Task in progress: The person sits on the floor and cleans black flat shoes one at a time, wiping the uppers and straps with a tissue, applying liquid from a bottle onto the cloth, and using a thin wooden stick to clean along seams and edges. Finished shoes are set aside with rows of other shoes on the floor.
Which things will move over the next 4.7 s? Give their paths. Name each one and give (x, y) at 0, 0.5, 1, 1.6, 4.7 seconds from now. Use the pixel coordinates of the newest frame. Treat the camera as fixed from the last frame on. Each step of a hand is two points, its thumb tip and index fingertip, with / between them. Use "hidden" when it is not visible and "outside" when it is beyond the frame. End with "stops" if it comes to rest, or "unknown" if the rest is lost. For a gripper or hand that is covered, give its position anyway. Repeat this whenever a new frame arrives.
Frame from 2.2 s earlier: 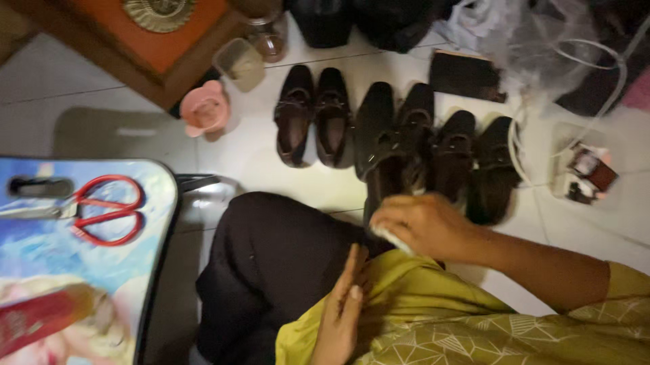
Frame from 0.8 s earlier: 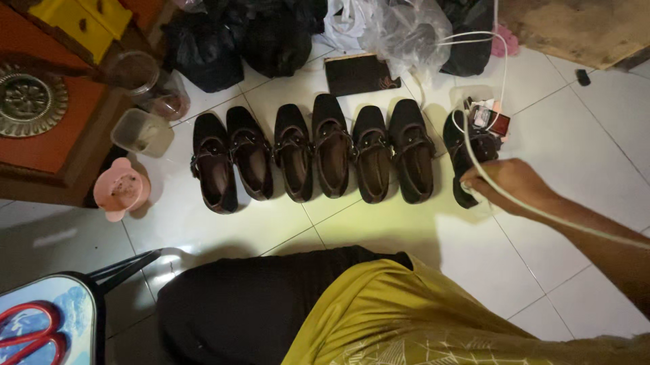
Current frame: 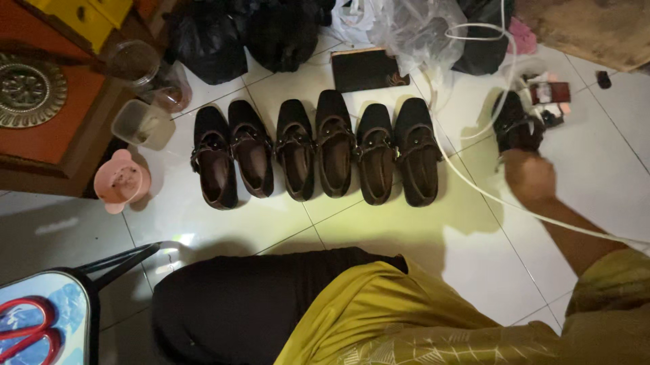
black flat shoe with flower strap: (516, 130) (464, 154) hidden hidden hidden
crumpled white tissue: (458, 209) (453, 214) outside outside hidden
right hand: (504, 154)/(499, 155) (449, 207)/(447, 208) (260, 348)/(266, 346) outside outside

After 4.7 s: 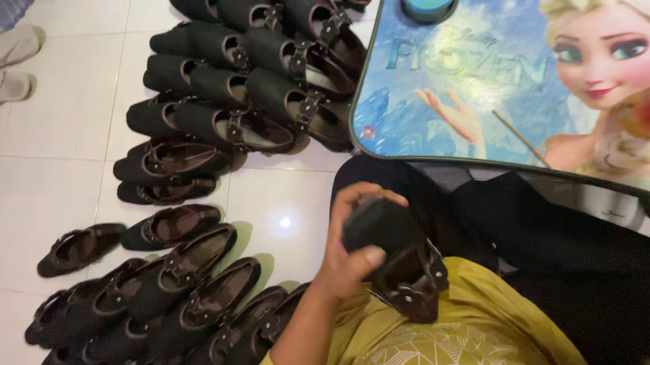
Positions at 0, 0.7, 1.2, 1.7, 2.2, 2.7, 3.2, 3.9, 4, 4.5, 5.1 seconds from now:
black flat shoe with flower strap: (396, 259) (441, 288) (387, 265) (392, 260) (403, 260) (404, 265) (410, 267) (426, 266) stops
crumpled white tissue: hidden (462, 277) (458, 222) (421, 271) (433, 295) (446, 320) (440, 334) (446, 317) (439, 293) (474, 292) (441, 336)
left hand: (386, 255)/(377, 197) (456, 306)/(451, 237) (341, 173)/(386, 180) (359, 174)/(400, 182) (372, 176)/(410, 184) (373, 180)/(410, 188) (376, 182)/(418, 191) (402, 187)/(417, 192) (407, 186)/(420, 194) (407, 257)/(406, 227) (413, 271)/(390, 232)
right hand: (599, 167)/(600, 149) (461, 277)/(468, 265) (458, 217)/(457, 204) (430, 278)/(425, 268) (423, 316)/(413, 306) (460, 333)/(458, 319) (456, 341)/(445, 325) (456, 329)/(446, 315) (452, 315)/(436, 300) (483, 293)/(482, 283) (458, 353)/(449, 342)

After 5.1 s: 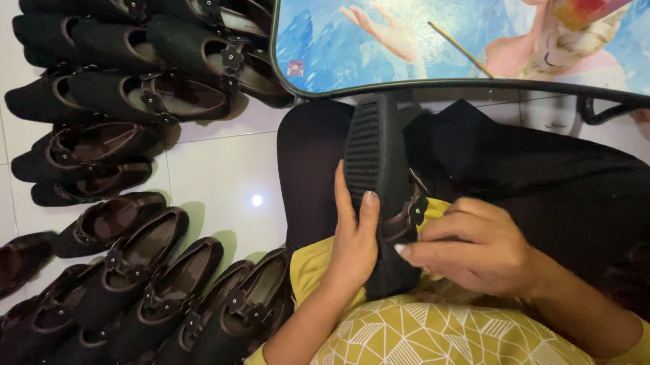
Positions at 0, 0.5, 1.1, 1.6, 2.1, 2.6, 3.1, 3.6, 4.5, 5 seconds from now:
black flat shoe with flower strap: (384, 191) (346, 190) (307, 175) (317, 175) (325, 185) (319, 190) (359, 187) (350, 197) (337, 194) (311, 184)
crumpled white tissue: (401, 248) (440, 175) (414, 204) (368, 228) (367, 219) (367, 212) (376, 218) (384, 224) (435, 237) (418, 299)
left hand: (368, 196)/(342, 164) (360, 203)/(297, 168) (259, 162)/(320, 153) (278, 162)/(336, 152) (287, 181)/(342, 149) (287, 199)/(338, 179) (334, 206)/(375, 196) (308, 208)/(358, 196) (293, 199)/(354, 173) (289, 171)/(349, 157)
right hand: (419, 261)/(409, 252) (442, 159)/(444, 146) (419, 208)/(421, 198) (377, 216)/(380, 215) (376, 251)/(366, 244) (357, 254)/(335, 234) (342, 251)/(346, 206) (387, 265)/(360, 243) (448, 235)/(445, 230) (422, 298)/(412, 295)

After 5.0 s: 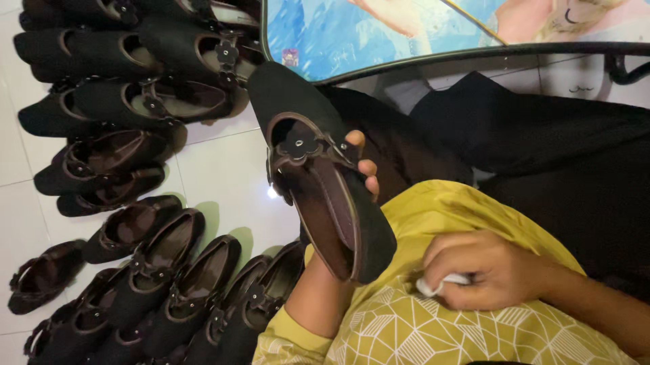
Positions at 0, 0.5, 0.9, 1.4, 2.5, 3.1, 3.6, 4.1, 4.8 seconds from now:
black flat shoe with flower strap: (320, 174) (349, 176) (380, 183) (362, 204) (347, 194) (350, 194) (370, 197) (645, 249) outside
crumpled white tissue: (441, 284) (420, 268) (417, 244) (441, 248) (419, 252) (391, 251) (407, 250) hidden hidden
left hand: (297, 163)/(357, 143) (302, 167)/(342, 142) (309, 167)/(360, 147) (303, 171)/(333, 144) (311, 175)/(341, 146) (311, 171)/(345, 142) (293, 203)/(335, 160) (447, 177)/(458, 137) (466, 246)/(488, 241)
right hand: (445, 282)/(434, 281) (421, 275)/(415, 268) (429, 256)/(427, 247) (436, 261)/(433, 245) (409, 249)/(411, 238) (402, 263)/(398, 251) (420, 267)/(416, 257) (484, 292)/(487, 285) outside

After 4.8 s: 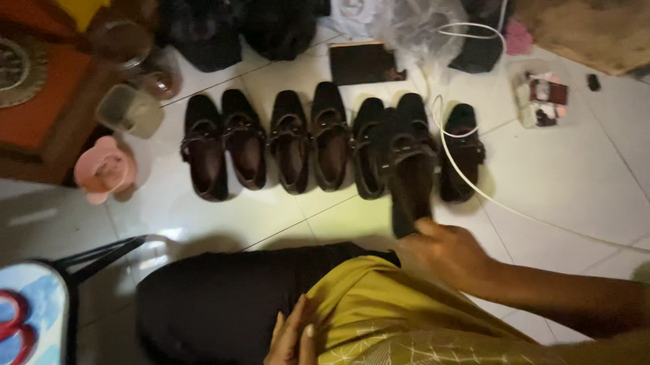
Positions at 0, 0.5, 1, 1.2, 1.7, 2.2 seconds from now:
black flat shoe with flower strap: (409, 172) (529, 153) (509, 157) (501, 160) hidden hidden
crumpled white tissue: hidden hidden hidden (414, 236) (207, 344) outside
left hand: (308, 328)/(300, 300) (305, 322)/(300, 299) (305, 328)/(300, 305) (304, 337)/(297, 314) outside outside
right hand: (419, 255)/(408, 247) (506, 213)/(502, 205) (485, 222)/(484, 219) (406, 244)/(399, 236) (198, 349)/(176, 346) outside

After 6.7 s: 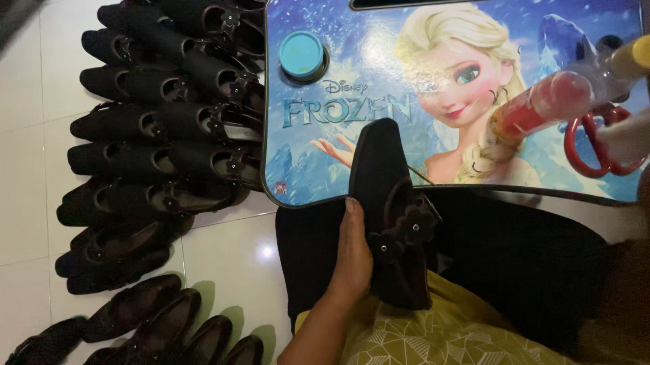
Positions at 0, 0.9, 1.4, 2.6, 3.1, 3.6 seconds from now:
black flat shoe with flower strap: (394, 215) (415, 242) (410, 248) (365, 219) (374, 229) (365, 205)
crumpled white tissue: hidden (426, 191) (432, 205) (402, 275) (403, 227) (385, 234)
left hand: (347, 204)/(370, 190) (387, 217)/(406, 192) (378, 217)/(399, 221) (314, 208)/(367, 195) (316, 208)/(374, 197) (323, 209)/(338, 195)

